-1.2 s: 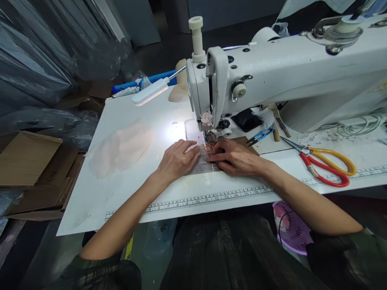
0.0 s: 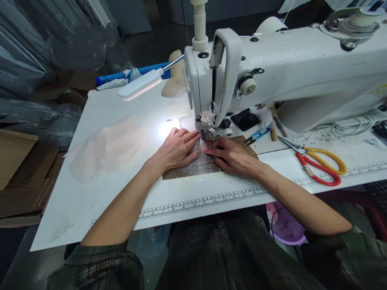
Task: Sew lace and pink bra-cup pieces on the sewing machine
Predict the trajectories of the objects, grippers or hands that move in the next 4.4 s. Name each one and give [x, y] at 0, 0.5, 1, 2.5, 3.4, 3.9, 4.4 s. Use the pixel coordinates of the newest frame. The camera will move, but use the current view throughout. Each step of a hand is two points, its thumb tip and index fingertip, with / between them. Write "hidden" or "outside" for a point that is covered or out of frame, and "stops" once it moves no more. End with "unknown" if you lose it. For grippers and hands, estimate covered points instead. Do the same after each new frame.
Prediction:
left hand: [200, 152]/[201, 139] [200, 153]/[202, 139] [200, 162]/[201, 157] [199, 159]/[202, 154] [199, 157]/[201, 156] stops
right hand: [215, 157]/[203, 154] [215, 158]/[203, 155] [216, 158]/[202, 153] [217, 150]/[206, 148] [216, 152]/[204, 151] [217, 152]/[206, 148] [218, 147]/[208, 145]

